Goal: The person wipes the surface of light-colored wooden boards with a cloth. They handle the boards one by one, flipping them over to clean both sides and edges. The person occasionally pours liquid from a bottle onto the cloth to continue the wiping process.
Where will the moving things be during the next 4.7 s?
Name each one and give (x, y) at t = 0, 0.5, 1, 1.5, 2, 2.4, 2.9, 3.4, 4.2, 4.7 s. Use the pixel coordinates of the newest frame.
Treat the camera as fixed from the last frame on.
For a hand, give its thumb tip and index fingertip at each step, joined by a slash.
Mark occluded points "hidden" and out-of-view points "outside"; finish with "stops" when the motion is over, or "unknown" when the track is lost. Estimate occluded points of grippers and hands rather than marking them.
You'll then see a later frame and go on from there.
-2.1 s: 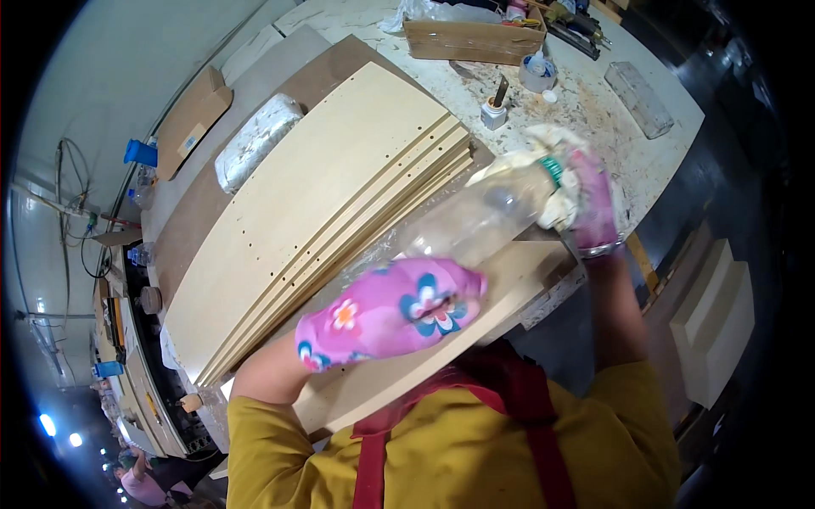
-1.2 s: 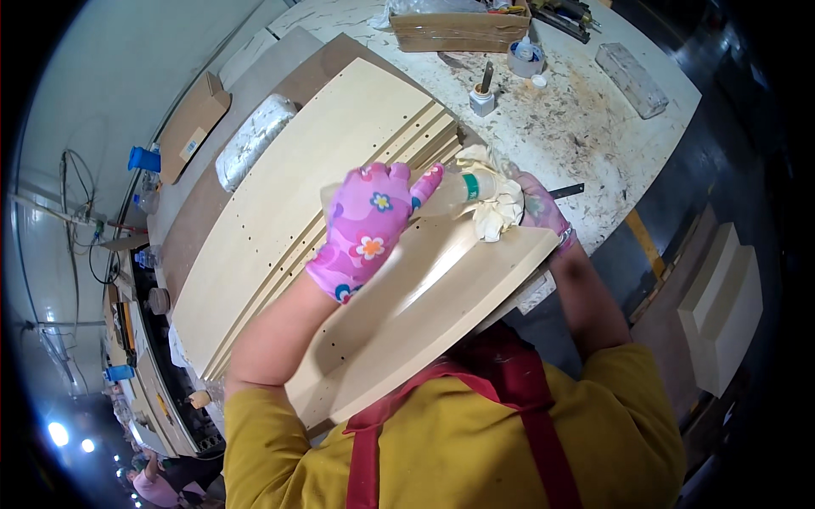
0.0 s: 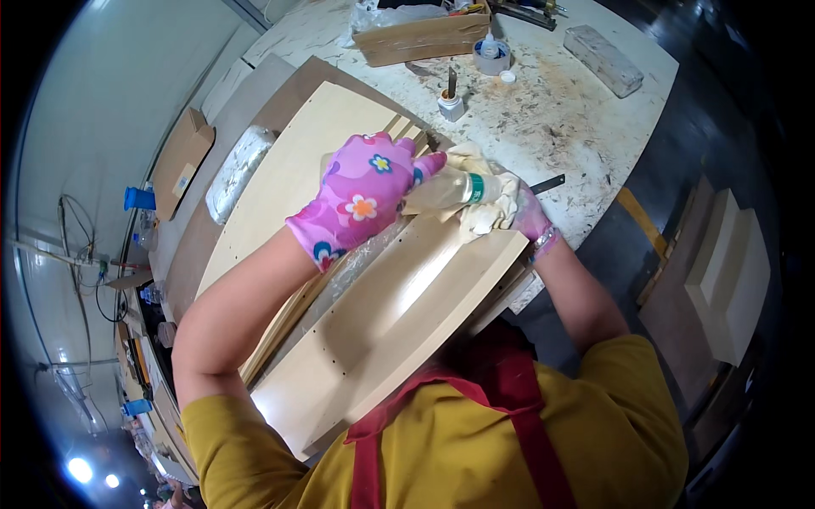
clear plastic bottle with green label: (418, 187) (517, 123) (503, 115) (503, 115) (503, 115) (503, 115) (503, 115) (503, 115) (503, 115) hidden
cream wiping cloth: (485, 196) (570, 155) (556, 147) (463, 217) (463, 215) (513, 199) (482, 197) (452, 214) (431, 216) (290, 377)
light wooden board with drilled holes: (414, 331) (414, 331) (414, 331) (397, 342) (392, 332) (382, 334) (376, 352) (378, 328) (342, 387) (307, 409)
left hand: (401, 196)/(441, 155) (501, 150)/(502, 101) (475, 148)/(442, 105) (399, 361)/(400, 298) (371, 335)/(353, 299) (360, 353)/(351, 315) (365, 377)/(356, 336) (363, 350)/(350, 314) (381, 333)/(354, 329) (283, 420)/(262, 421)
right hand: (484, 194)/(466, 173) (585, 143)/(557, 127) (580, 136)/(545, 121) (502, 228)/(487, 201) (477, 225)/(466, 192) (530, 203)/(515, 189) (493, 227)/(484, 205) (473, 223)/(459, 205) (480, 214)/(433, 203) (325, 369)/(281, 366)

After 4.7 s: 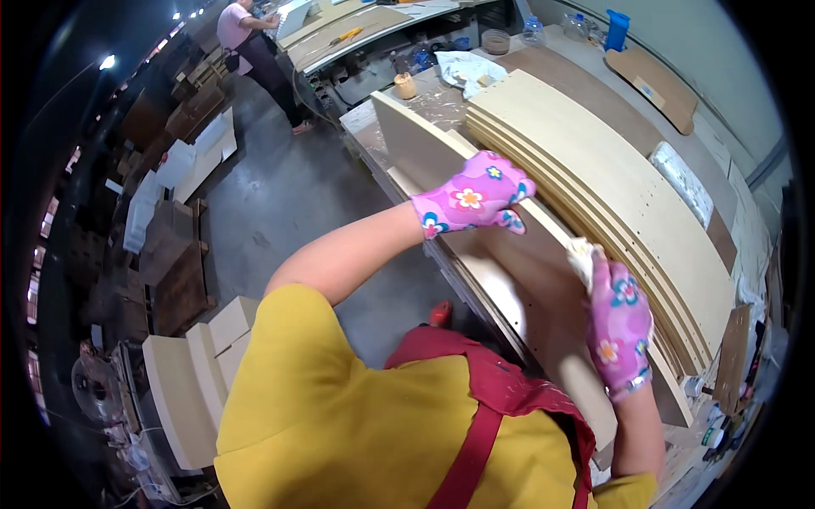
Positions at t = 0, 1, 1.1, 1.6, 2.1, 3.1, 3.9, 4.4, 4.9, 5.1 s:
cream wiping cloth: (583, 261) (374, 102) (399, 120) (509, 166) (406, 174) (406, 173) (404, 160) (605, 127) (666, 435) (645, 450)
light wooden board with drilled holes: (528, 261) (472, 221) (466, 217) (491, 208) (425, 169) (427, 174) (429, 175) (424, 172) (453, 219) (483, 304)
left hand: (519, 228)/(515, 198) (406, 145)/(415, 123) (424, 156)/(432, 137) (423, 134)/(406, 95) (461, 188)/(467, 190) (459, 180)/(470, 182) (467, 183)/(483, 185) (457, 179)/(476, 179) (402, 202)/(419, 199) (393, 196)/(408, 192)
right hand: (592, 306)/(602, 259) (394, 120)/(390, 92) (420, 145)/(413, 111) (512, 153)/(511, 157) (425, 169)/(430, 172) (416, 166)/(420, 174) (429, 125)/(421, 138) (614, 118)/(605, 122) (670, 409)/(672, 415) (650, 432)/(650, 435)

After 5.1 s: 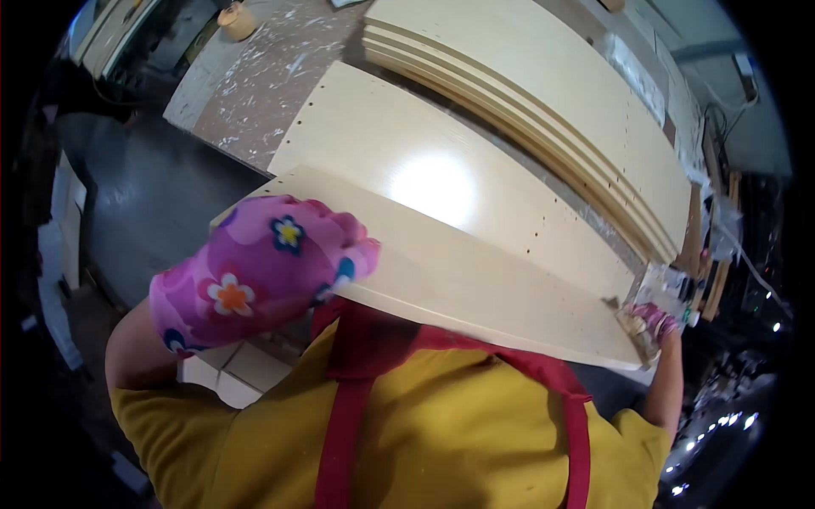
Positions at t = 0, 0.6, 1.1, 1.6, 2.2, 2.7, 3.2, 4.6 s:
cream wiping cloth: (635, 328) (637, 334) (645, 315) (701, 333) (216, 94) (546, 223) (268, 130) (290, 135)
light wooden board with drilled holes: (465, 280) (451, 265) (507, 165) (466, 198) (445, 210) (461, 196) (333, 139) (383, 156)
left hand: (339, 280)/(357, 256) (310, 179)/(309, 191) (299, 70)/(299, 21) (291, 130)/(293, 95) (289, 126)/(299, 88) (354, 139)/(345, 63) (421, 115)/(428, 154) (445, 158)/(459, 140)
right hand: (636, 315)/(634, 312) (639, 312)/(635, 313) (669, 305)/(669, 295) (702, 326)/(711, 307) (267, 113)/(243, 60) (553, 250)/(556, 185) (282, 98)/(289, 107) (288, 125)/(300, 122)

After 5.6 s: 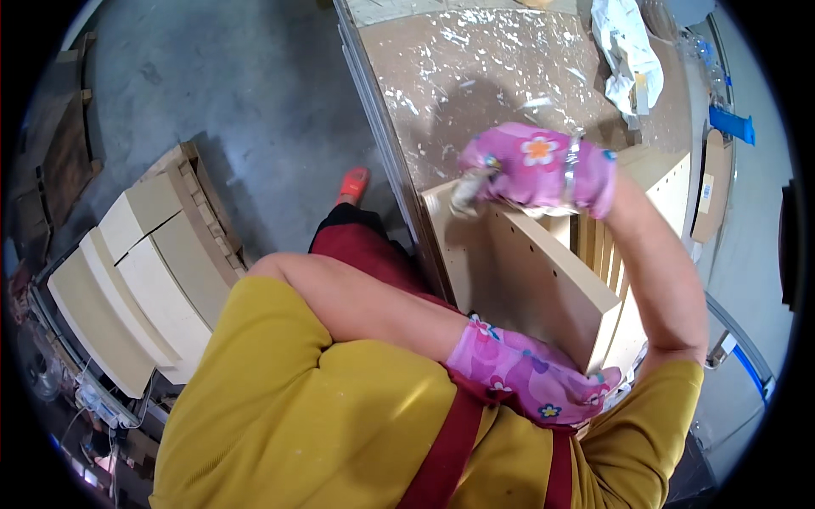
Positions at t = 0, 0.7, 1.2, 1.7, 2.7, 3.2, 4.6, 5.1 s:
cream wiping cloth: (471, 192) (595, 175) (488, 204) (545, 174) (649, 397) (562, 440) (559, 426) (534, 412)
light wooden board with drilled holes: (541, 299) (547, 287) (559, 292) (546, 290) (575, 409) (551, 399) (555, 420) (550, 406)
left hand: (575, 369)/(596, 376) (587, 373)/(602, 371) (582, 366)/(603, 376) (581, 374)/(598, 379) (623, 337)/(645, 315) (565, 292)/(602, 258) (558, 395)/(579, 385) (554, 396)/(576, 389)
right hand: (483, 201)/(473, 170) (619, 186)/(588, 142) (502, 196)/(473, 182) (572, 180)/(538, 143) (670, 411)/(698, 375) (546, 437)/(572, 432) (550, 441)/(560, 433) (537, 420)/(542, 415)

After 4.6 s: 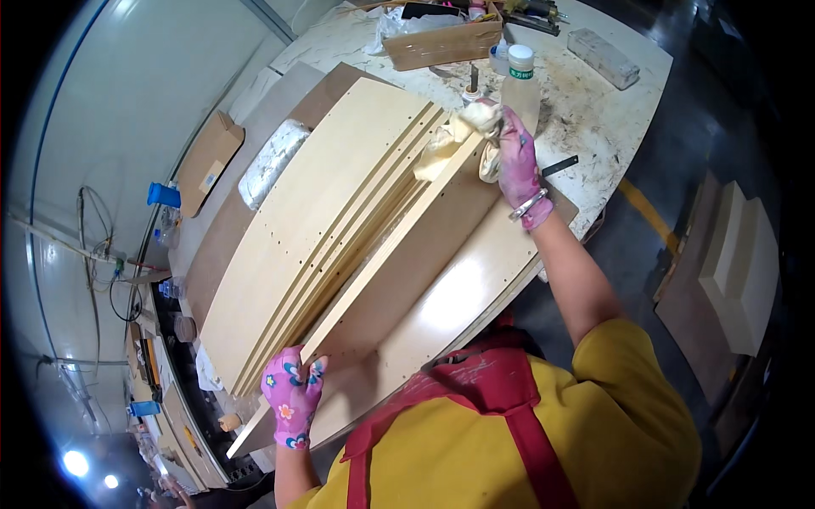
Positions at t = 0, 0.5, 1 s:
cream wiping cloth: (469, 136) (499, 171) (499, 188)
left hand: (322, 360)/(299, 350) (324, 366)/(301, 354) (308, 359)/(281, 345)
right hand: (506, 118)/(487, 106) (511, 148)/(500, 146) (499, 163)/(489, 166)

